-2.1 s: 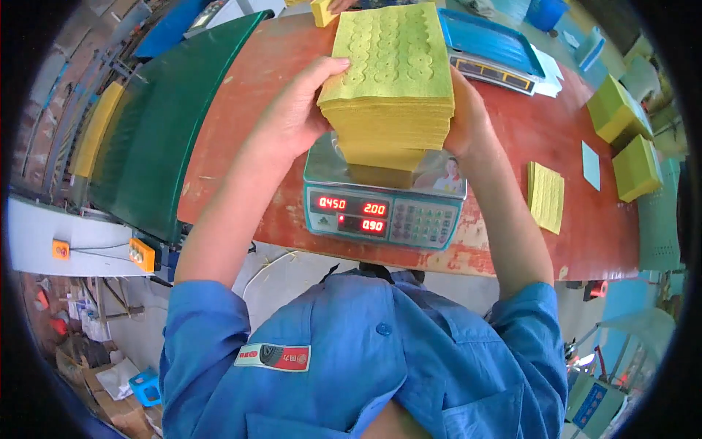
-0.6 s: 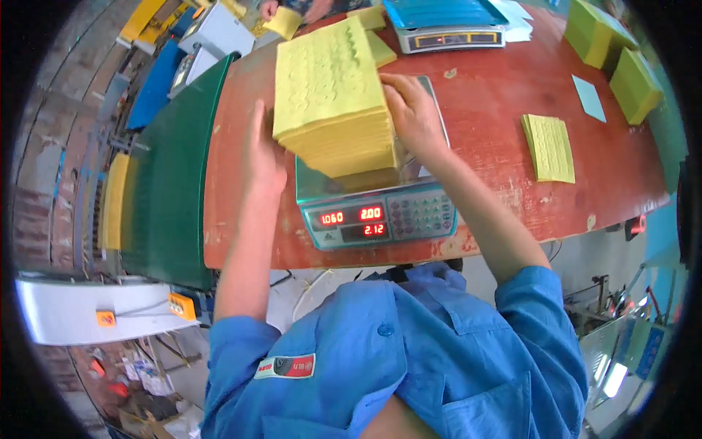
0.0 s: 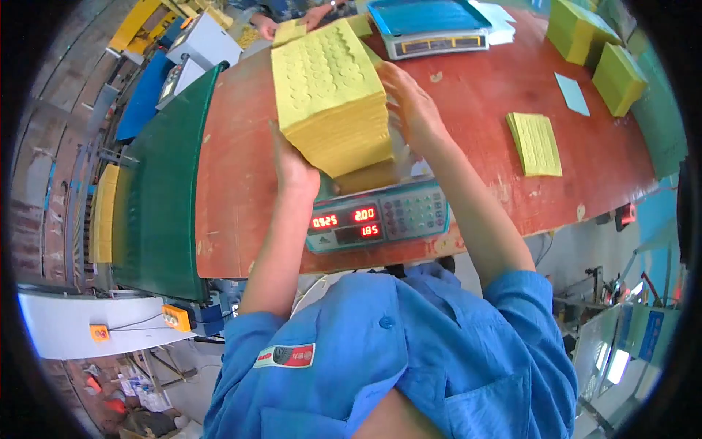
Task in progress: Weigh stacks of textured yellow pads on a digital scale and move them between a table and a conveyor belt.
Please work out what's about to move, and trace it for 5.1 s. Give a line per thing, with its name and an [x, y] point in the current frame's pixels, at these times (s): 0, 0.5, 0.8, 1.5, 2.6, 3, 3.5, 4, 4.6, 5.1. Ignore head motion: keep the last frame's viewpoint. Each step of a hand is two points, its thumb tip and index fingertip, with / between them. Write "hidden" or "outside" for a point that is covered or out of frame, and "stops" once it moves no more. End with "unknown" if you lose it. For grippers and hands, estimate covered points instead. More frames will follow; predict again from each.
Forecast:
small bundle of yellow pads: [534, 144] [534, 144] [537, 146] [539, 224] [529, 187] [520, 169] [322, 59] [324, 66] hidden hidden
left hand: [277, 120]/[295, 105] [251, 150]/[265, 123] [441, 219]/[448, 190] [530, 221]/[533, 203] [503, 190]/[509, 176] [476, 182]/[469, 180] [283, 62]/[288, 77] [290, 67]/[290, 82] [257, 69]/[285, 66] [257, 73]/[307, 62]
right hand: [394, 76]/[385, 67] [447, 109]/[450, 86] [547, 138]/[557, 127] [550, 246]/[550, 237] [533, 200]/[535, 176] [544, 172]/[528, 149] [364, 31]/[358, 37] [365, 42]/[365, 46] [393, 25]/[384, 24] [374, 27]/[359, 28]

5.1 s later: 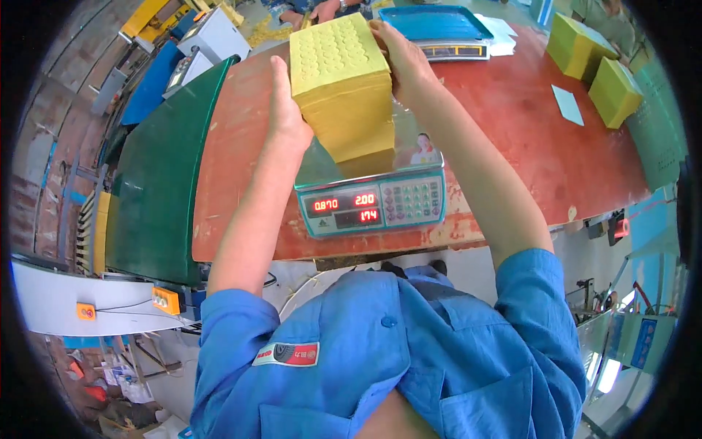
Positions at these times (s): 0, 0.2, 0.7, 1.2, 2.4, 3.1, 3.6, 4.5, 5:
left hand: [272, 57]/[316, 53] [265, 65]/[304, 60] [256, 194]/[276, 181] [268, 215]/[285, 203] [318, 80]/[323, 82] [377, 74]/[373, 69] [370, 65]/[367, 63] [319, 51]/[310, 52] [310, 49]/[304, 47]
right hand: [377, 26]/[364, 27] [387, 31]/[372, 32] [485, 126]/[468, 124] [473, 134]/[458, 136] [439, 211]/[434, 210] [358, 204]/[354, 203] [354, 205]/[353, 203] [379, 204]/[380, 201] [408, 199]/[409, 196]

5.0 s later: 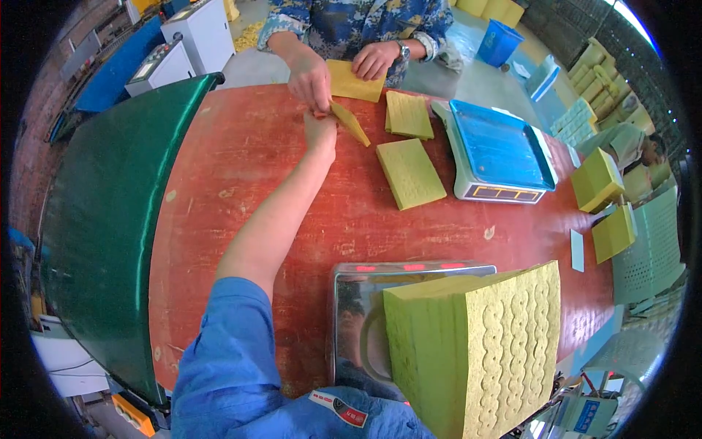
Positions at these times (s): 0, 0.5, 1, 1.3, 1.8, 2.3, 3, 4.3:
thin bundle of yellow pads: [350, 121] [345, 135] [277, 165] outside outside [545, 367] [500, 281] hidden
left hand: [335, 115]/[324, 106] [337, 129]/[341, 122] [256, 216]/[261, 177] outside outside outside/[497, 422] [459, 326]/[447, 321] outside
right hand: [419, 347]/[419, 340] [468, 356]/[466, 349] [499, 347]/[495, 345] [548, 375]/[547, 367] outside [603, 335]/[592, 316] [547, 286]/[537, 273] [568, 346]/[562, 342]

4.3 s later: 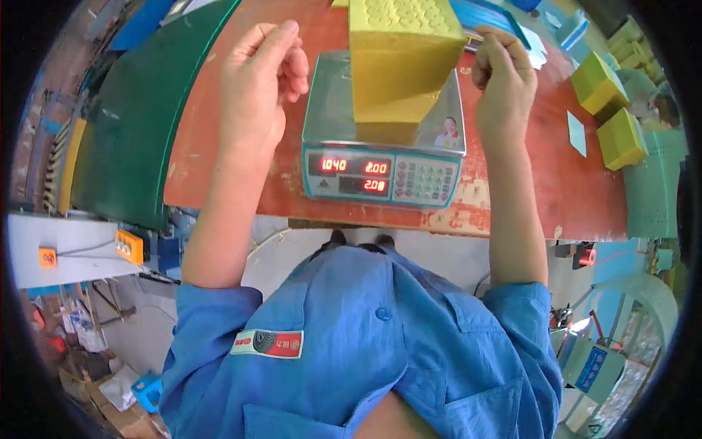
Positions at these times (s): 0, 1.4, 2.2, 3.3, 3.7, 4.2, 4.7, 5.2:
few yellow embossed sheets: hidden outside [356, 0] [278, 68] [269, 215] [268, 222] outside [407, 5]
left hand: [293, 24]/[294, 46] [287, 16]/[290, 26] [350, 13]/[350, 11] [265, 78]/[268, 81] [295, 244]/[293, 238] [255, 242]/[267, 233] outside outside/[357, 5]
right hand: [486, 39]/[475, 34] [524, 96]/[516, 91] [492, 208]/[496, 202] [467, 228]/[452, 230] [320, 225]/[319, 231] [313, 225]/[312, 224] [461, 5]/outside [461, 21]/[460, 17]

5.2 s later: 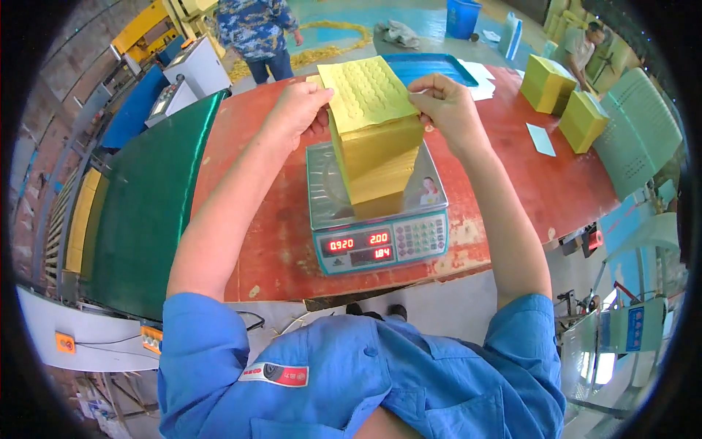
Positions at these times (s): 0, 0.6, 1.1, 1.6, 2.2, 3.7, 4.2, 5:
tall stack of yellow pads: [375, 136] [375, 136] [375, 136] [375, 136] [375, 136] [350, 170] [484, 164] [600, 152]
left hand: [333, 88]/[330, 105] [337, 92]/[329, 111] [321, 98]/[318, 117] [270, 191]/[275, 206] [276, 232]/[285, 243] [292, 132]/[303, 143] [416, 134]/[418, 145] [595, 168]/[599, 139]
right hand: [412, 97]/[411, 92] [417, 107]/[413, 98] [431, 114]/[428, 107] [455, 184]/[448, 182] [460, 201]/[454, 198] [377, 235]/[367, 240] [503, 212]/[489, 201] [575, 215]/[577, 209]

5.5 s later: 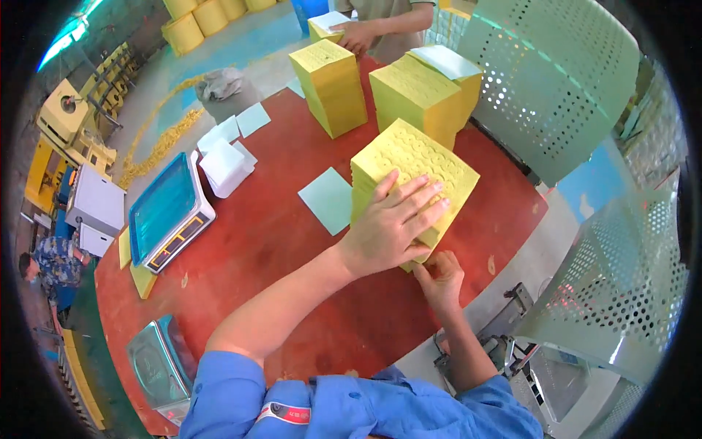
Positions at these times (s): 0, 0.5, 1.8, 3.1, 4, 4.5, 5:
tall stack of yellow pads: [412, 187] [386, 140] hidden hidden hidden hidden hidden
left hand: [426, 252]/[448, 208] [394, 196]/[410, 154] [179, 437]/[172, 432] outside stops
right hand: [410, 268]/[419, 269] [394, 216]/[399, 211] [191, 427]/[181, 420] outside stops

